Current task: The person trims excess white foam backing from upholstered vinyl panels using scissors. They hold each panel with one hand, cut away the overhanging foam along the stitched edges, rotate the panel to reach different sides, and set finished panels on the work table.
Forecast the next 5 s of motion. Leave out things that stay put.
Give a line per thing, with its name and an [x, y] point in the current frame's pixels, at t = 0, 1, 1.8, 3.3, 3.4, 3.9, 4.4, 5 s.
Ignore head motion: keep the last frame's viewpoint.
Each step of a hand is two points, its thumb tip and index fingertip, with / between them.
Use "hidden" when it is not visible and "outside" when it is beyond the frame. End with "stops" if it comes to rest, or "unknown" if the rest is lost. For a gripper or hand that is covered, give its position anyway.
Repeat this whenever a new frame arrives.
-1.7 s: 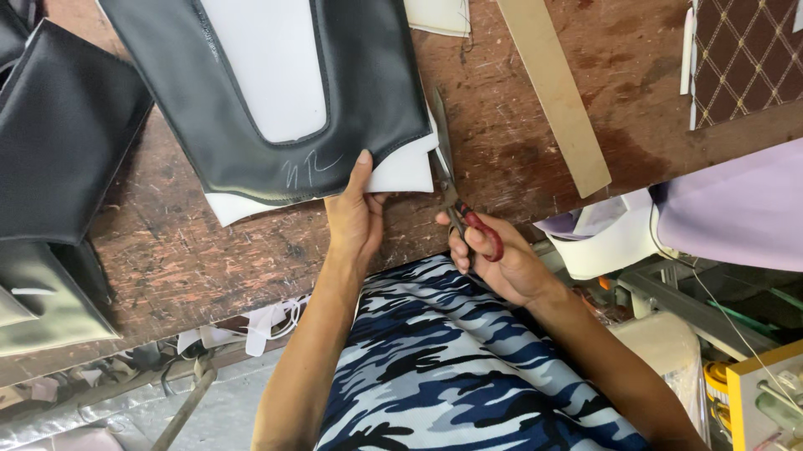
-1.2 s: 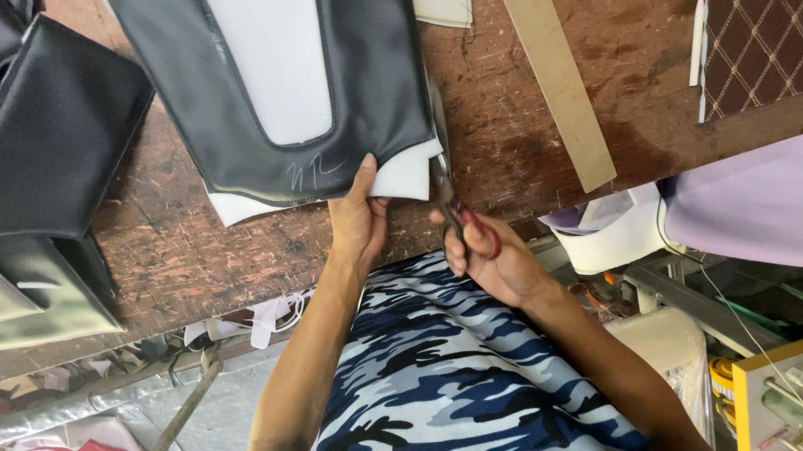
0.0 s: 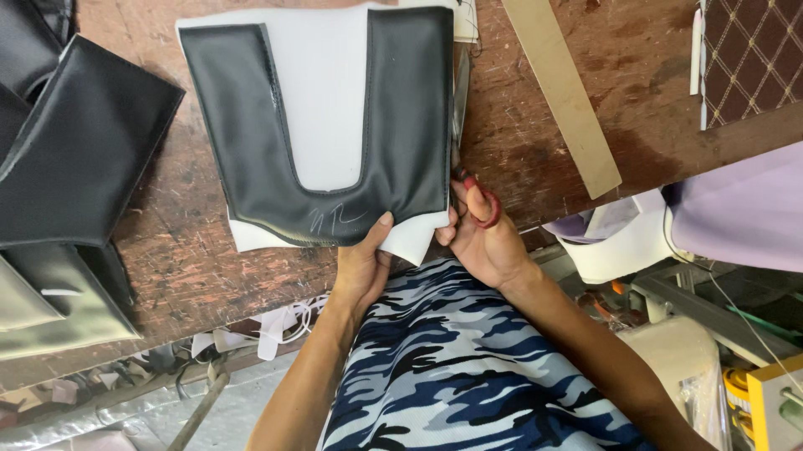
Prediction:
red-handled scissors: [459, 163] [472, 133] [473, 136] [462, 199] [466, 202] [461, 209] [462, 216] [455, 219]
U-shaped black vinyl panel with white foam backing: [326, 138] [334, 147] [322, 150] [277, 138] [280, 157] [279, 168] [283, 172] [288, 167]
left hand: [387, 219]/[379, 200] [371, 248]/[370, 229] [328, 242]/[328, 211] [334, 212]/[235, 184] [413, 233]/[357, 167] [386, 216]/[389, 159] [391, 218]/[394, 161] [395, 223]/[407, 178]
right hand: [478, 190]/[441, 185] [477, 162]/[451, 164] [486, 174]/[451, 165] [483, 239]/[454, 225] [488, 242]/[462, 227] [493, 246]/[464, 243] [486, 255]/[467, 247] [468, 247]/[450, 241]

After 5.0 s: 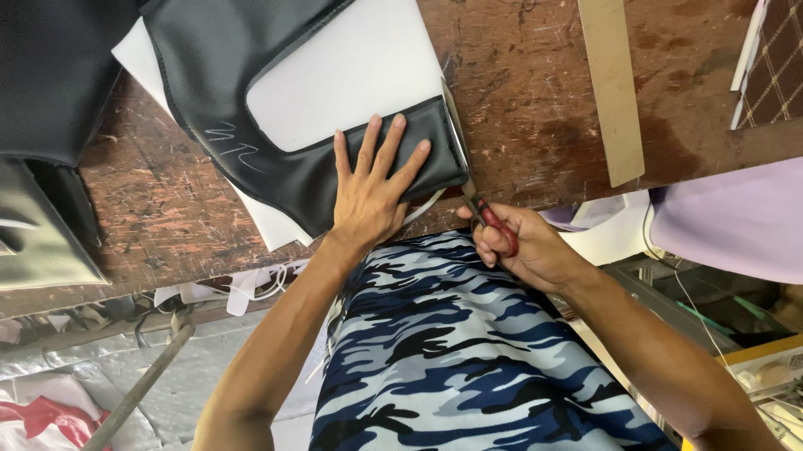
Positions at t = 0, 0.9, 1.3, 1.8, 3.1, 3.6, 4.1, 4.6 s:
red-handled scissors: [473, 194] [494, 196] [503, 195] [484, 190] [482, 188] [494, 196] [374, 150] [380, 137]
U-shaped black vinyl panel with white foam backing: [295, 113] [327, 119] [333, 123] [353, 126] [372, 134] [375, 132] [386, 133] [366, 125]
left hand: [404, 191]/[428, 143] [373, 221]/[424, 190] [373, 224]/[421, 204] [392, 238]/[431, 217] [417, 257]/[461, 253] [400, 282]/[423, 236] [315, 87]/[313, 65] [315, 62]/[309, 21]
right hand: [486, 226]/[461, 216] [518, 228]/[491, 222] [530, 228]/[505, 221] [520, 216]/[492, 218] [486, 202]/[465, 204] [471, 217]/[450, 211] [460, 244]/[437, 223] [462, 237]/[433, 210]

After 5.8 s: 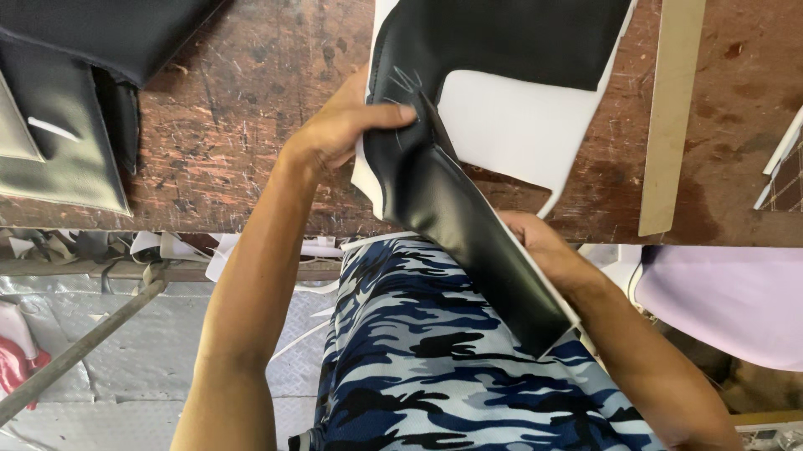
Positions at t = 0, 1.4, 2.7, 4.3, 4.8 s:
red-handled scissors: [442, 135] [470, 117] [484, 172] [507, 136] [528, 129]
U-shaped black vinyl panel with white foam backing: [439, 132] [445, 134] [471, 94] [440, 2] outside
left hand: [411, 111]/[415, 60] [437, 127]/[425, 75] [462, 45]/[463, 15] [437, 19]/outside outside
right hand: [488, 256]/[469, 230] [477, 247]/[462, 229] [479, 231]/[459, 213] [522, 235]/[473, 176] [494, 212]/[503, 145]

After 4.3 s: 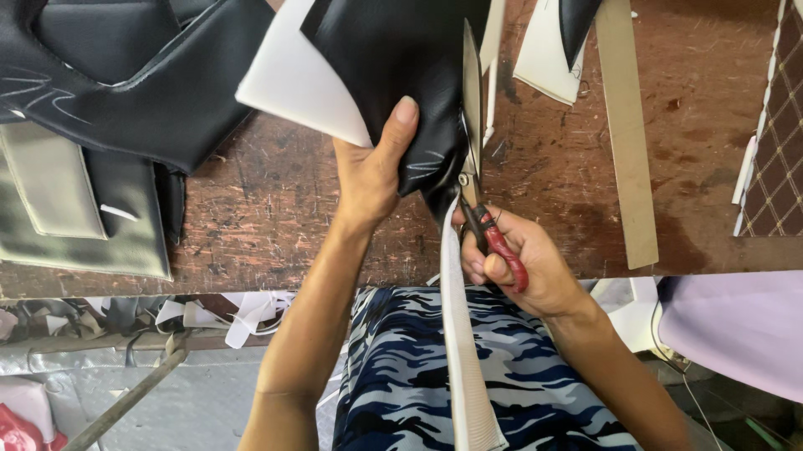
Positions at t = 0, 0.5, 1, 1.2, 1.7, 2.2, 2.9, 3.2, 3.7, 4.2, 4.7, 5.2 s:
red-handled scissors: [473, 185] [496, 179] [444, 187] [455, 181] [504, 195] [531, 198] [514, 189] [513, 186] [531, 180] [552, 159] [577, 147] [562, 141]
U-shaped black vinyl panel with white foam backing: [408, 94] [451, 89] [455, 78] [458, 71] [469, 46] [478, 64] [440, 55] [438, 65] [453, 86] [466, 103] [473, 128] [443, 115]
left hand: [406, 106]/[401, 73] [345, 83]/outside unknown
right hand: [492, 264]/[453, 220] [476, 250]/[478, 193] [441, 253]/[452, 199] [451, 249]/[464, 190] [485, 287]/[487, 197] [528, 314]/[486, 219] [544, 304]/[467, 233] [541, 295]/[470, 231] [552, 257]/[494, 209] [578, 230]/[513, 197] [595, 212]/[520, 160] [579, 255]/[513, 197]

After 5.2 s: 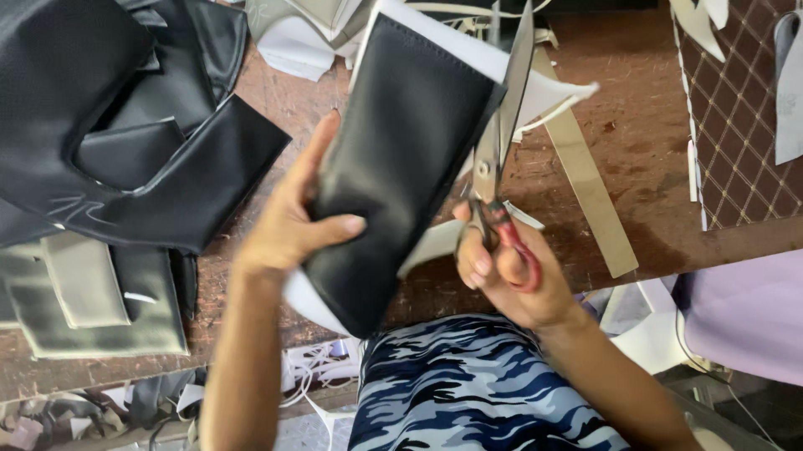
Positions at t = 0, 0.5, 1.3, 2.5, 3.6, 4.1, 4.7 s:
red-handled scissors: [488, 173] [503, 232] [505, 233] [465, 219] [522, 192] [510, 208] [499, 238]
U-shaped black vinyl panel with white foam backing: [395, 169] [345, 195] [354, 234] [345, 161] [347, 130] [337, 116] [379, 149]
left hand: [360, 231]/[334, 127] [293, 246]/[329, 148] [314, 260]/[369, 194] [356, 217]/[397, 215] [389, 162]/[368, 128] [360, 149]/[339, 102] [341, 128]/[325, 104]
right hand: [518, 261]/[465, 224] [559, 307]/[495, 266] [544, 300]/[484, 258] [480, 299]/[457, 252] [536, 288]/[491, 219] [537, 297]/[487, 239] [546, 313]/[493, 269]

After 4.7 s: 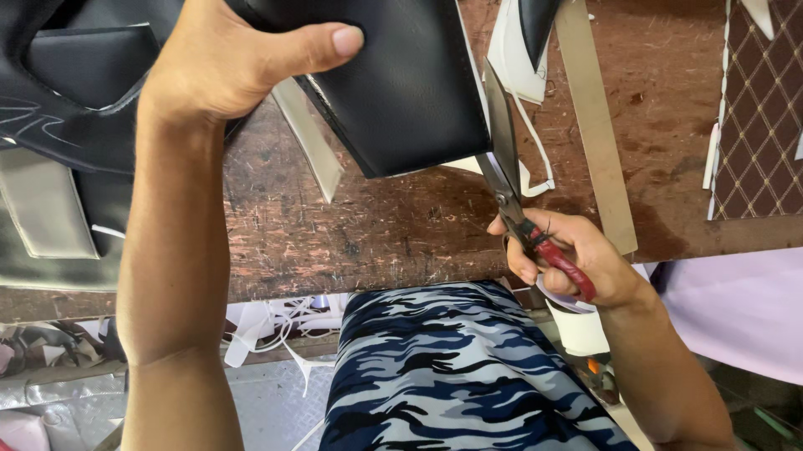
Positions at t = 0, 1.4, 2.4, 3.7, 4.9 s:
red-handled scissors: [508, 200] [502, 218] [487, 173] [516, 168] [514, 176]
U-shaped black vinyl panel with white foam backing: [389, 75] [406, 75] [411, 66] [409, 75] [411, 107]
left hand: [346, 40]/[328, 7] [401, 130]/[410, 62] [415, 97]/[385, 18] [409, 103]/outside [415, 136]/[426, 52]
right hand: [551, 286]/[495, 234] [531, 273]/[468, 239] [528, 262]/[459, 215] [539, 265]/[484, 208] [531, 260]/[493, 207]

